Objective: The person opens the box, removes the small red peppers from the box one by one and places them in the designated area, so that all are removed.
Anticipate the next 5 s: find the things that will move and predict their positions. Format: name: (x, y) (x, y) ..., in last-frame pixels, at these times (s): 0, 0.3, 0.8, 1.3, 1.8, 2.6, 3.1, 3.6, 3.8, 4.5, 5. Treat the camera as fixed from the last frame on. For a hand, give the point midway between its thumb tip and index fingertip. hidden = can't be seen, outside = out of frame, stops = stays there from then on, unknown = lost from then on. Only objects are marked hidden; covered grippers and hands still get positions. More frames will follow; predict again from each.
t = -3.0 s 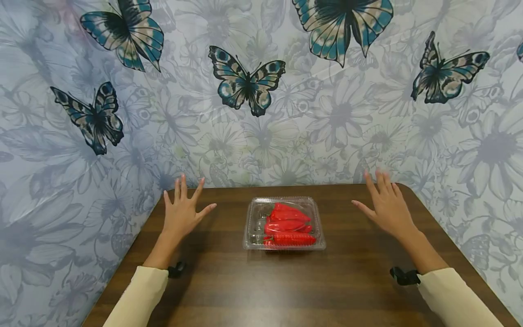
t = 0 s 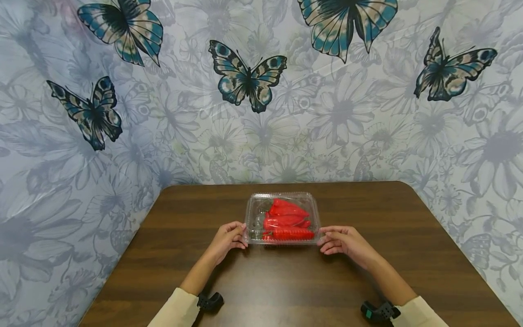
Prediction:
right hand: (323, 235) (322, 242) (322, 244) (319, 243) (318, 245) (317, 245) (317, 246) (319, 238) (319, 234) stops

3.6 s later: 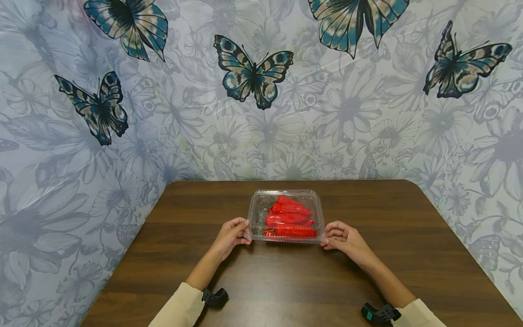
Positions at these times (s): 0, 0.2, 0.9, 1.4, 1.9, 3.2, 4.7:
right hand: (326, 238) (326, 234) (325, 232) (326, 231) (327, 228) (325, 218) (325, 203)

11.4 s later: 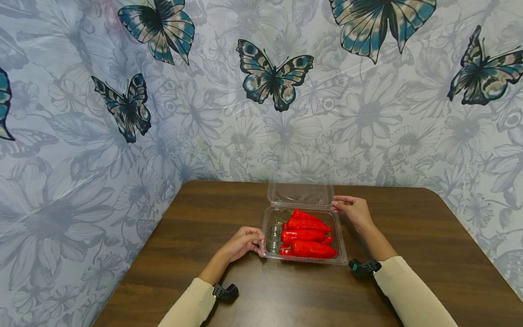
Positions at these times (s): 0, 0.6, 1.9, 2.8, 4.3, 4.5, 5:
right hand: (335, 200) (336, 199) (336, 202) (334, 203) (310, 223) stops

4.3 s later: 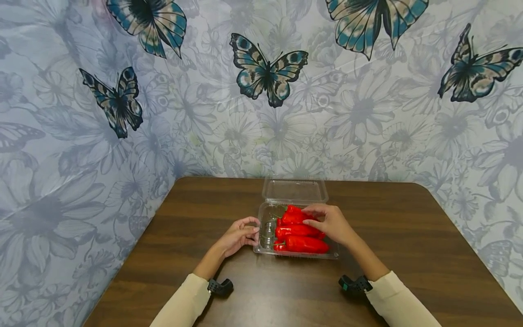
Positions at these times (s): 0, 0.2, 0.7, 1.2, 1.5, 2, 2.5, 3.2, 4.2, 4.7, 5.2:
small red pepper: (301, 219) (301, 219) (301, 219) (301, 220) (300, 220) (301, 221) (301, 222) (301, 221) (313, 216) (323, 211) (334, 205)
right hand: (304, 219) (303, 220) (301, 220) (299, 221) (299, 221) (299, 222) (298, 223) (298, 221) (314, 214) (325, 209) (336, 203)

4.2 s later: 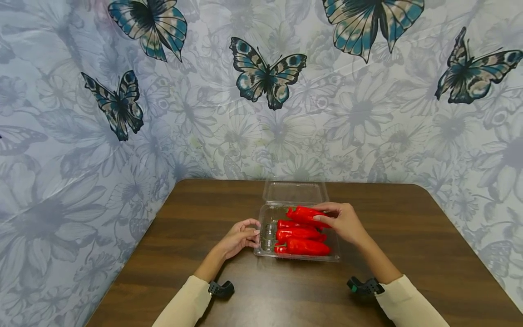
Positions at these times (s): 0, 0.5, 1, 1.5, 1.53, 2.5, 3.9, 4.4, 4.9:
small red pepper: (313, 217) (323, 212) (333, 206) (338, 205) (339, 205) (353, 201) (371, 205) (373, 209) (373, 211)
right hand: (314, 215) (324, 210) (335, 204) (340, 201) (340, 201) (355, 197) (378, 200) (380, 205) (379, 206)

